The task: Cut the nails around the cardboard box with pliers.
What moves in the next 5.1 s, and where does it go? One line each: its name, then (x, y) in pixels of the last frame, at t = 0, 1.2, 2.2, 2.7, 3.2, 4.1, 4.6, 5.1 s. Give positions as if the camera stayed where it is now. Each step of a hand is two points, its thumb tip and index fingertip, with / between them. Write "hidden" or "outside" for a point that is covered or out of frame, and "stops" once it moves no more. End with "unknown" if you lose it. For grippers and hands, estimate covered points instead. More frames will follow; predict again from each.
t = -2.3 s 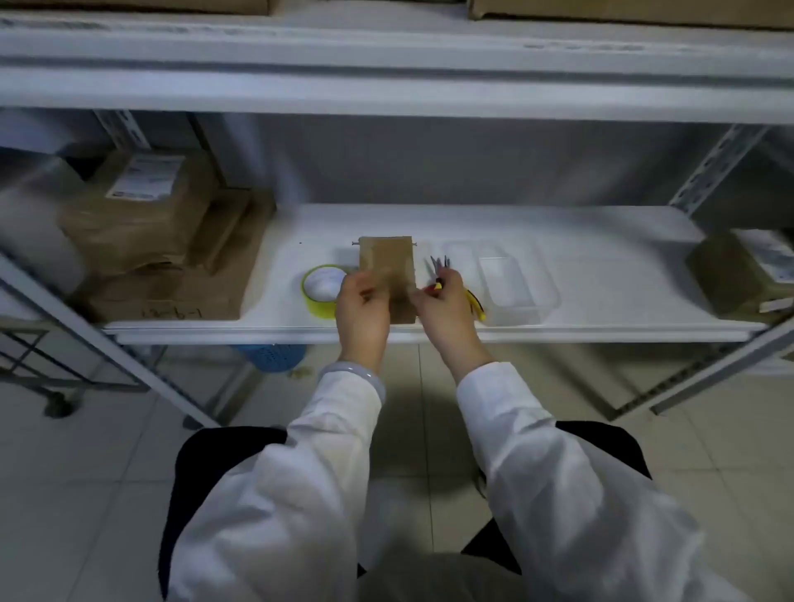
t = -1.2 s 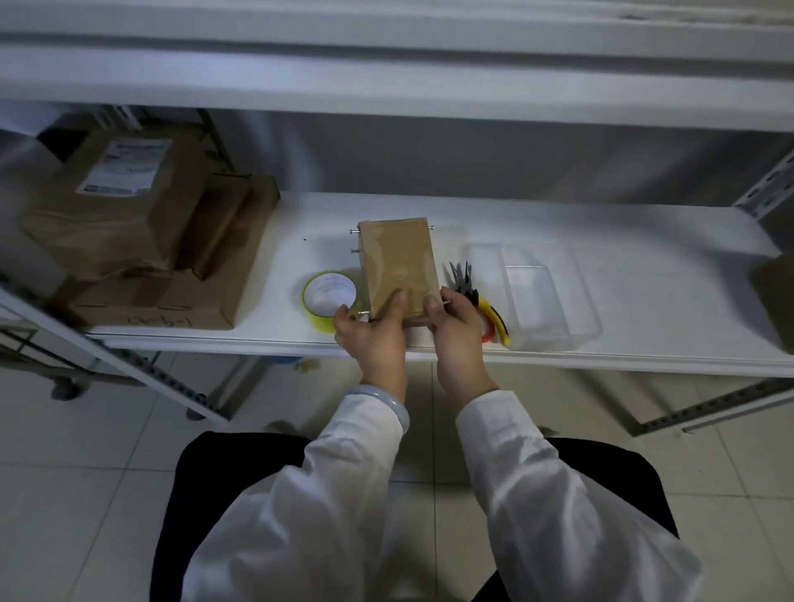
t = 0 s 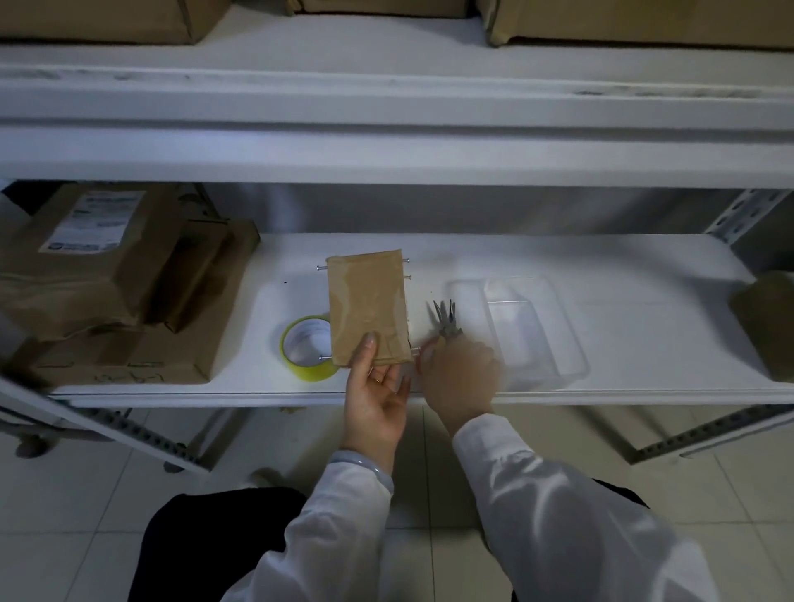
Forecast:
small brown cardboard box: (368, 307) (366, 328) (353, 344) (351, 344) (364, 336) (358, 346) (403, 340) (394, 339)
yellow and black pliers: (449, 333) (444, 394) (437, 442) (436, 438) (458, 428) (530, 389) (551, 375) (536, 368)
metal nail: hidden hidden (412, 370) (411, 368) (431, 357) (509, 321) (532, 346) (524, 349)
left hand: (378, 335)/(387, 329) (380, 358)/(389, 347) (369, 371)/(381, 367) (369, 369)/(380, 362) (381, 362)/(388, 356) (374, 364)/(376, 359) (413, 365)/(420, 358) (403, 365)/(418, 360)
right hand: (430, 352)/(466, 340) (414, 417)/(421, 391) (423, 470)/(427, 468) (423, 466)/(431, 466) (442, 452)/(444, 452) (508, 402)/(512, 398) (552, 401)/(560, 403) (528, 393)/(537, 387)

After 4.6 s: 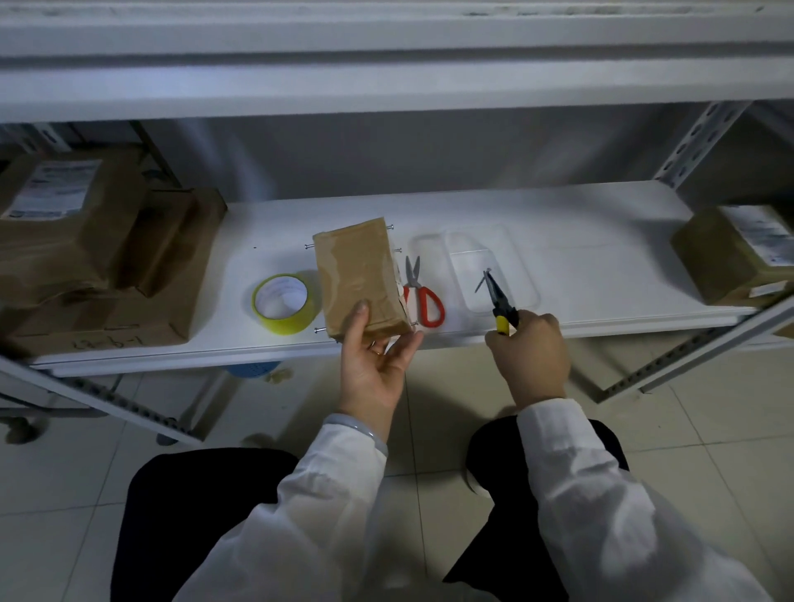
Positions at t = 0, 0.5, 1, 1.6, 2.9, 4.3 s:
small brown cardboard box: (361, 281) (353, 279) (305, 264) (311, 262) (359, 300) (358, 314)
yellow and black pliers: (502, 308) (487, 301) (402, 349) (402, 351) (493, 313) (429, 310)
metal nail: hidden hidden (370, 302) (378, 300) (484, 277) hidden
left hand: (372, 302)/(380, 298) (362, 302)/(377, 299) (318, 290)/(343, 290) (323, 289)/(349, 289) (365, 325)/(379, 324) (308, 298)/(351, 306)
right hand: (503, 329)/(511, 332) (480, 323)/(489, 318) (392, 371)/(397, 372) (385, 373)/(398, 381) (477, 326)/(492, 341) (384, 329)/(397, 316)

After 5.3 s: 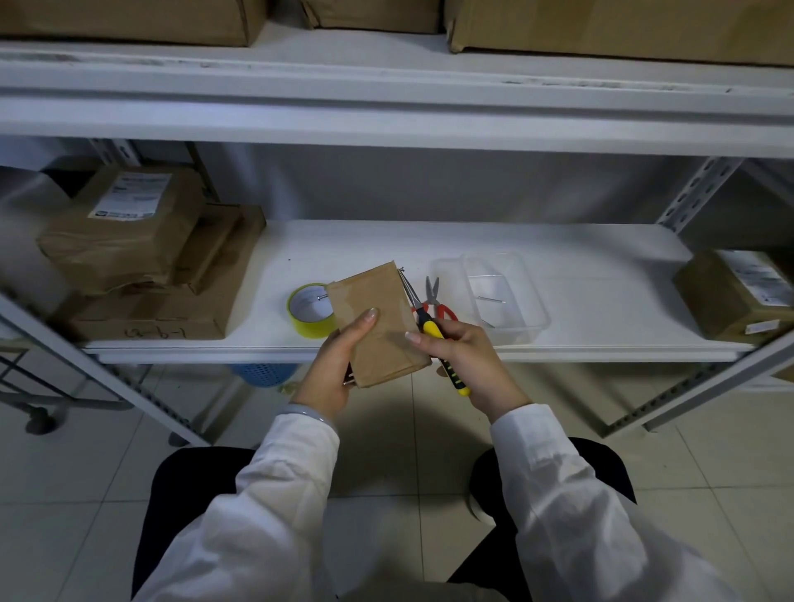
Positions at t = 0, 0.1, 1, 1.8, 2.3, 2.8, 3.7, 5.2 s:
small brown cardboard box: (378, 323) (379, 324) (383, 330) (396, 324) (408, 324) (401, 322) (393, 325) (388, 321)
yellow and black pliers: (427, 323) (427, 324) (428, 324) (511, 324) (511, 320) (461, 327) (444, 327) (500, 324)
metal nail: (401, 269) (401, 271) (412, 274) (506, 288) hidden hidden hidden hidden
metal nail: (426, 282) (426, 282) (426, 282) (426, 282) (426, 282) (426, 282) (425, 281) (496, 287)
left hand: (376, 311)/(386, 310) (378, 313)/(390, 314) (377, 316)/(392, 318) (386, 309)/(395, 312) (397, 310)/(406, 312) (394, 309)/(399, 311) (378, 312)/(398, 308) (370, 307)/(382, 309)
right hand: (406, 331)/(405, 327) (406, 332)/(405, 328) (411, 333)/(408, 329) (490, 321)/(499, 347) (486, 316)/(513, 341) (443, 326)/(442, 331) (429, 322)/(424, 329) (484, 311)/(487, 343)

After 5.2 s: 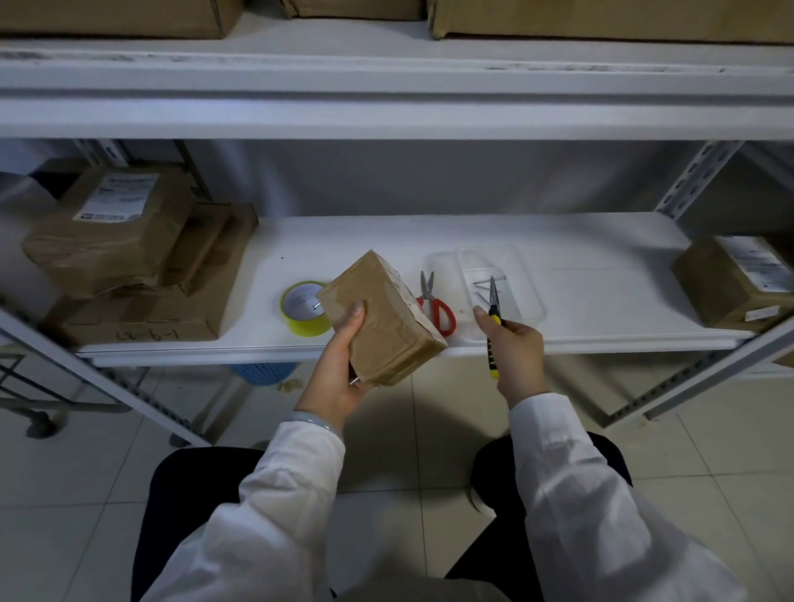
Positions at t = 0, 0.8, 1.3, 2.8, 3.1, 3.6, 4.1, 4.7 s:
small brown cardboard box: (380, 318) (393, 320) (381, 309) (383, 298) (347, 281) (304, 276) (318, 269) (313, 271)
yellow and black pliers: (494, 318) (473, 309) (445, 326) (442, 327) (441, 313) (405, 329) (407, 323) (401, 326)
metal nail: (355, 381) (355, 381) (355, 381) (355, 381) (355, 381) (355, 381) (374, 284) (376, 284)
left hand: (361, 304)/(374, 305) (387, 306)/(396, 312) (334, 301)/(362, 305) (349, 310)/(398, 320) (339, 303)/(349, 291) (311, 299)/(316, 297) (323, 292)/(327, 287) (317, 295)/(321, 292)
right hand: (477, 305)/(482, 337) (448, 306)/(453, 315) (414, 315)/(411, 318) (420, 294)/(412, 300) (418, 305)/(419, 308) (388, 344)/(391, 339) (394, 336)/(401, 339) (390, 341)/(390, 342)

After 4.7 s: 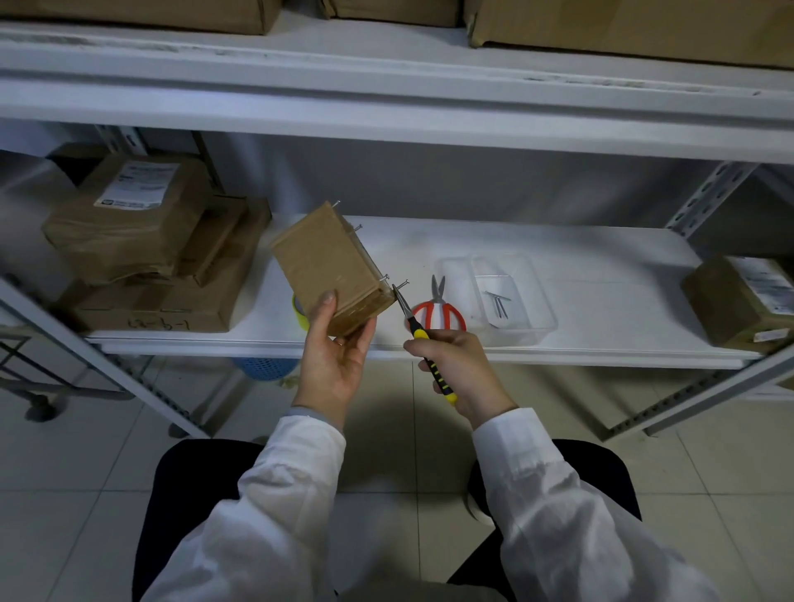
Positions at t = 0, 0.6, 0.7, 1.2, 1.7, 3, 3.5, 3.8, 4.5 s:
small brown cardboard box: (333, 269) (346, 275) (342, 283) (375, 276) (349, 277) (383, 285) (389, 295) (394, 307) (390, 318)
yellow and black pliers: (417, 329) (468, 319) (484, 312) (518, 324) (440, 327) (508, 324) (478, 311) (449, 313) (445, 314)
metal nail: (401, 285) (461, 272) (474, 267) (503, 295) hidden hidden hidden hidden hidden
metal nail: (385, 277) (385, 277) (385, 277) (385, 277) (385, 277) (512, 290) hidden hidden hidden
metal nail: (335, 204) (335, 204) (335, 204) (335, 204) (335, 204) (335, 204) (335, 204) (335, 204) (421, 256)
left hand: (335, 293)/(339, 291) (348, 299)/(352, 296) (344, 305)/(349, 303) (371, 302)/(379, 295) (356, 292)/(356, 291) (378, 307)/(381, 299) (391, 328)/(393, 313) (398, 345)/(392, 326) (374, 312)/(397, 316)
right hand: (405, 343)/(405, 344) (448, 328)/(453, 328) (465, 321)/(470, 325) (501, 331)/(511, 344) (428, 344)/(422, 326) (492, 334)/(491, 343) (460, 321)/(459, 319) (432, 323)/(426, 314) (434, 326)/(424, 317)

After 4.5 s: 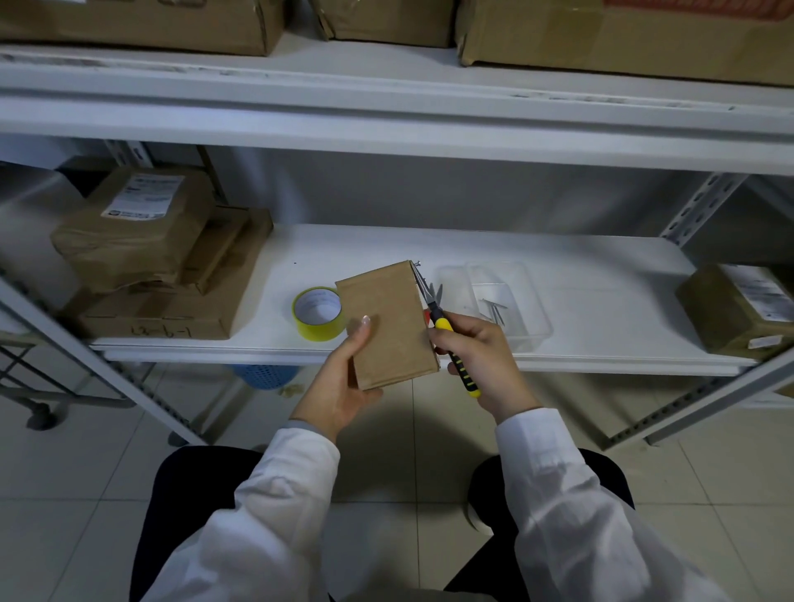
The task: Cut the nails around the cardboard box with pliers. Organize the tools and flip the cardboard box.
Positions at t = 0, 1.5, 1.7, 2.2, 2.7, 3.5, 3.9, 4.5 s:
yellow and black pliers: (440, 320) (512, 330) (512, 328) (452, 326) (454, 324) (470, 324) (515, 328) (518, 323)
metal nail: (416, 263) (496, 301) (496, 301) hidden hidden hidden hidden hidden
metal nail: (436, 265) (436, 265) (436, 265) (436, 265) (445, 273) (473, 272) (522, 286) hidden
right hand: (429, 331)/(420, 323) (494, 333)/(499, 345) (494, 333)/(495, 342) (441, 331)/(437, 322) (441, 327)/(440, 324) (454, 325)/(449, 328) (501, 332)/(504, 347) (488, 320)/(519, 337)

